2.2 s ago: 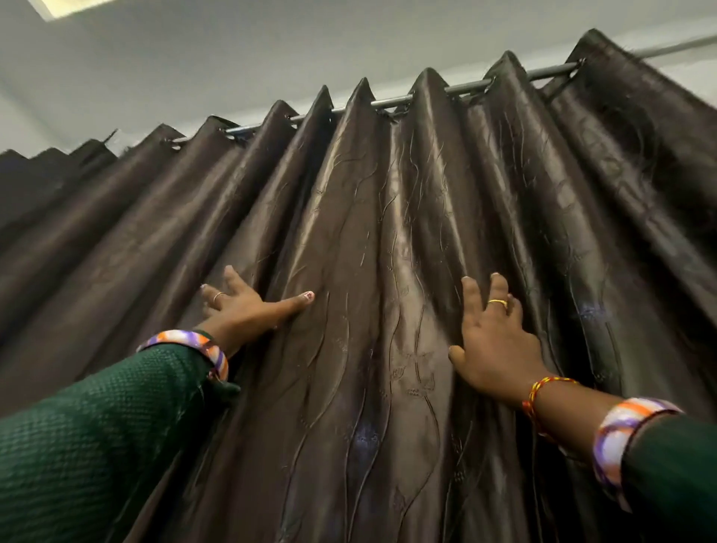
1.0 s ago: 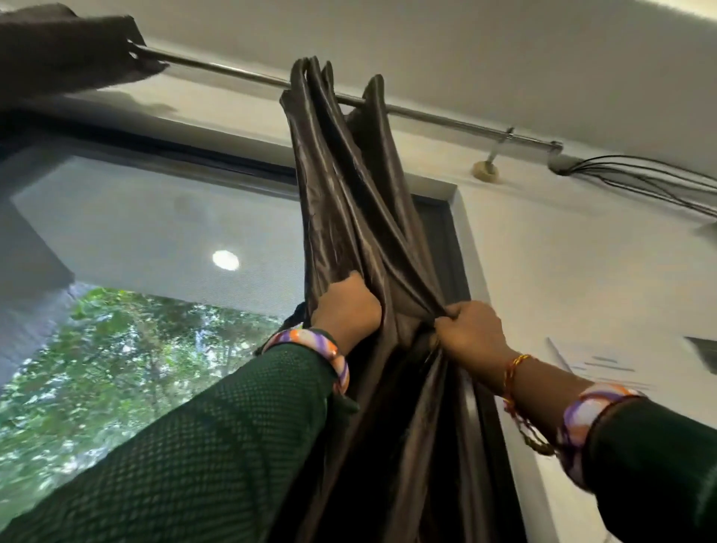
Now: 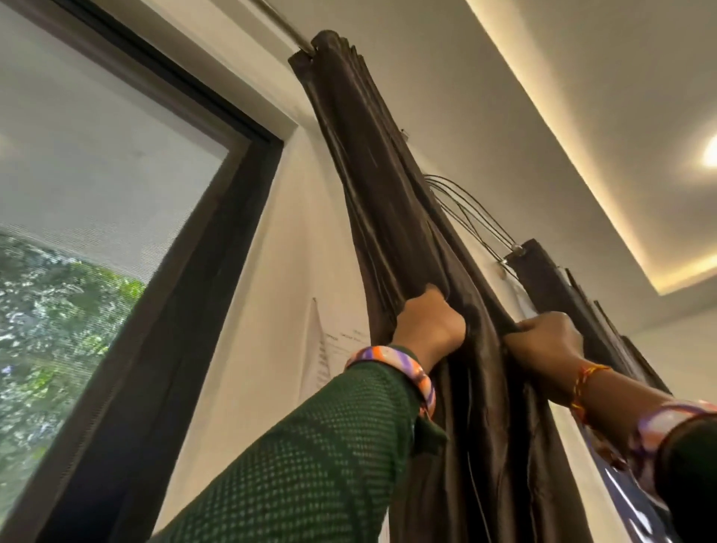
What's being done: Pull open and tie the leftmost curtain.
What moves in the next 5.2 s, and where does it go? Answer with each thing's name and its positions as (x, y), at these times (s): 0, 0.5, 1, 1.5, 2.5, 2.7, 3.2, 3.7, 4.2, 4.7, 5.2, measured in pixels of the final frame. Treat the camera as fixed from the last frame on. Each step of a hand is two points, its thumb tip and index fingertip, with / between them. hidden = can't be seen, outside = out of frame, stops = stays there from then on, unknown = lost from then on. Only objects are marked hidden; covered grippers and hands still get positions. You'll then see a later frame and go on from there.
dark brown curtain: (454, 313) (429, 337) (361, 439) outside hidden hidden hidden hidden hidden hidden hidden
left hand: (446, 314)/(430, 284) (411, 318)/(387, 295) (223, 433)/(271, 262) unknown
right hand: (507, 340)/(504, 344) (491, 343)/(476, 267) (259, 521)/(335, 410) unknown

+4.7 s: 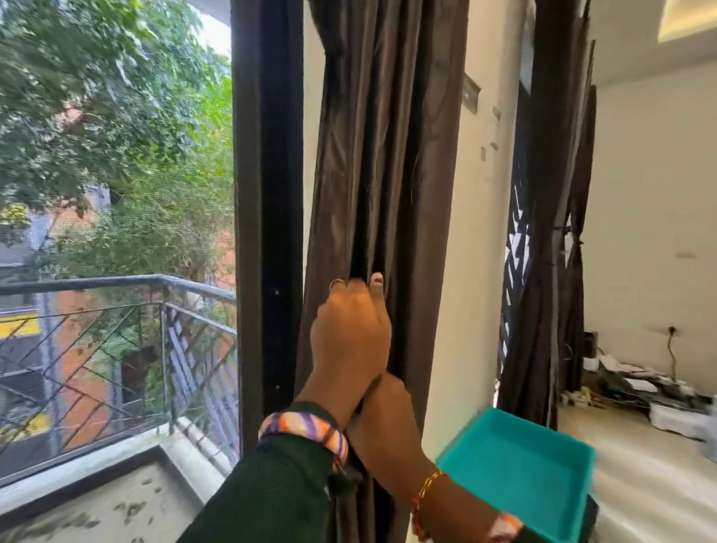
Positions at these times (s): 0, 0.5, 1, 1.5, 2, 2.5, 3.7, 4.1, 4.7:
dark brown curtain: (375, 257) (364, 261) (379, 248) (405, 264) (411, 232) (418, 70) (396, 12) outside (375, 8)
left hand: (384, 272)/(373, 297) (273, 295)/(265, 294) (365, 294)/(360, 286) (441, 289)/(409, 292) (457, 302)/(438, 297) (422, 239)/(406, 237) outside outside outside
right hand: (343, 392)/(349, 374) (402, 297)/(460, 257) (388, 318)/(394, 270) (398, 400)/(387, 371) (403, 129)/(398, 127) (420, 70)/(446, 29) (375, 67)/outside (431, 3)/(414, 10) (402, 20)/(396, 36)

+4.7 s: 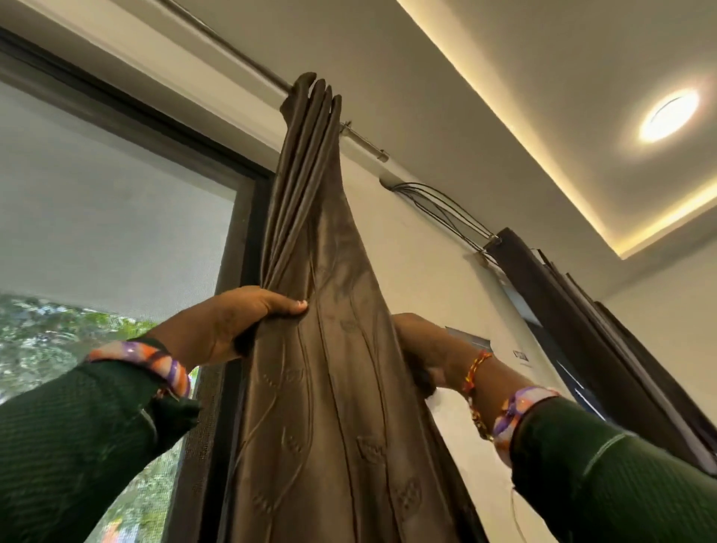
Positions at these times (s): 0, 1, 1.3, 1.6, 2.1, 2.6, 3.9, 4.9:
dark brown curtain: (325, 325) (359, 308) (357, 311) (347, 306) (357, 318) (345, 332) (318, 351) outside
left hand: (314, 314)/(298, 322) (353, 266)/(348, 244) (345, 251)/(353, 239) (368, 239)/(376, 229) (374, 246)/(356, 239) (380, 265)/(377, 238) (307, 273)/(294, 292) outside
right hand: (360, 325)/(355, 342) (348, 241)/(320, 228) (364, 238)/(334, 222) (372, 250)/(363, 222) (373, 212)/(365, 226) (351, 261)/(358, 270) (316, 298)/(330, 301) outside

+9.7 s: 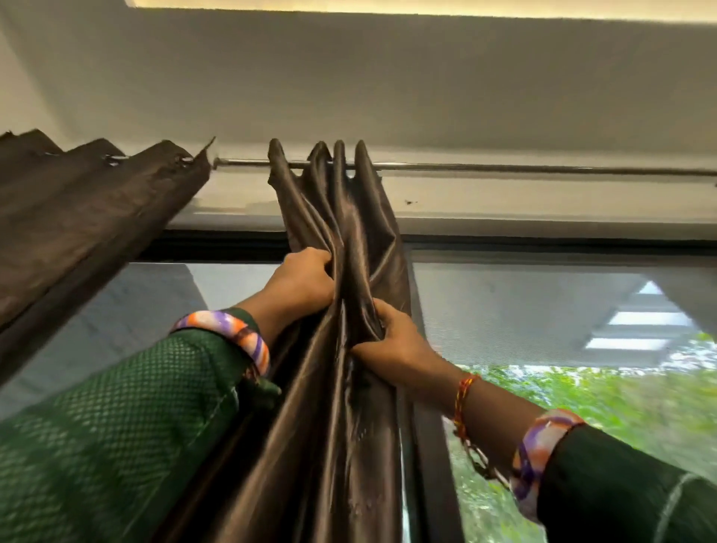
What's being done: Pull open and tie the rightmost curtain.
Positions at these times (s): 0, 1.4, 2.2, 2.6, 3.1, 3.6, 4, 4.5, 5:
dark brown curtain: (336, 336) (534, 334) (469, 381) (469, 385) (448, 414) (434, 542) outside outside outside
left hand: (340, 280)/(341, 269) (571, 288)/(550, 285) (443, 379)/(441, 358) (446, 410)/(451, 412) (453, 449)/(452, 439) outside outside outside unknown
right hand: (346, 353)/(340, 311) (643, 361)/(600, 322) (562, 410)/(555, 344) (575, 431)/(550, 364) (555, 483)/(525, 469) outside/(493, 537) outside unknown

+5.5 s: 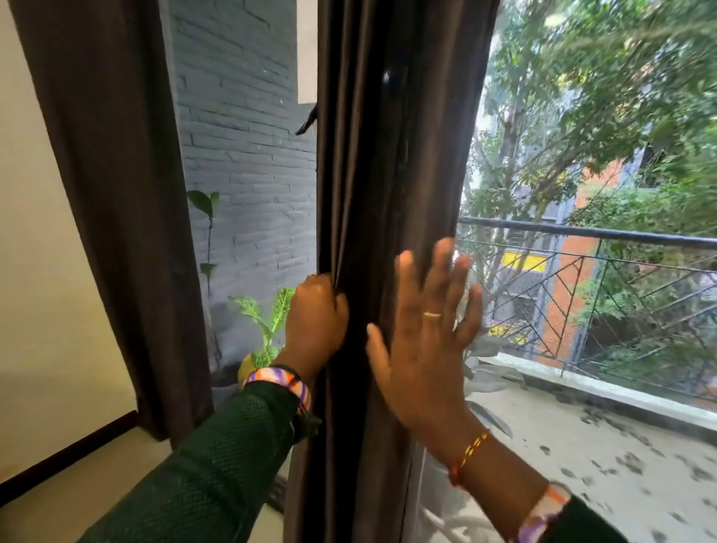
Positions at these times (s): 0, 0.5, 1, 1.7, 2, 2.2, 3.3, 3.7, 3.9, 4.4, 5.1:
dark brown curtain: (387, 263) (389, 248) (356, 265) (339, 237) (372, 230) (372, 229) (350, 252) (413, 275) (435, 285) (424, 284) (358, 298)
left hand: (333, 288)/(329, 292) (360, 288)/(357, 301) (331, 276)/(321, 308) (217, 283)/(233, 245) (275, 282)/(284, 267) (255, 270)/(263, 262) (283, 302)/(233, 260) (356, 313)/(351, 285) (382, 279)/(343, 255) (386, 306)/(382, 278) (304, 300)/(321, 269)
right hand: (376, 324)/(416, 248) (371, 357)/(386, 297) (297, 410)/(329, 333) (335, 326)/(400, 271) (374, 316)/(439, 271) (379, 305)/(426, 254) (326, 317)/(329, 288) (410, 320)/(460, 273) (455, 320)/(503, 268) (389, 348)/(430, 289) (387, 350)/(400, 301)

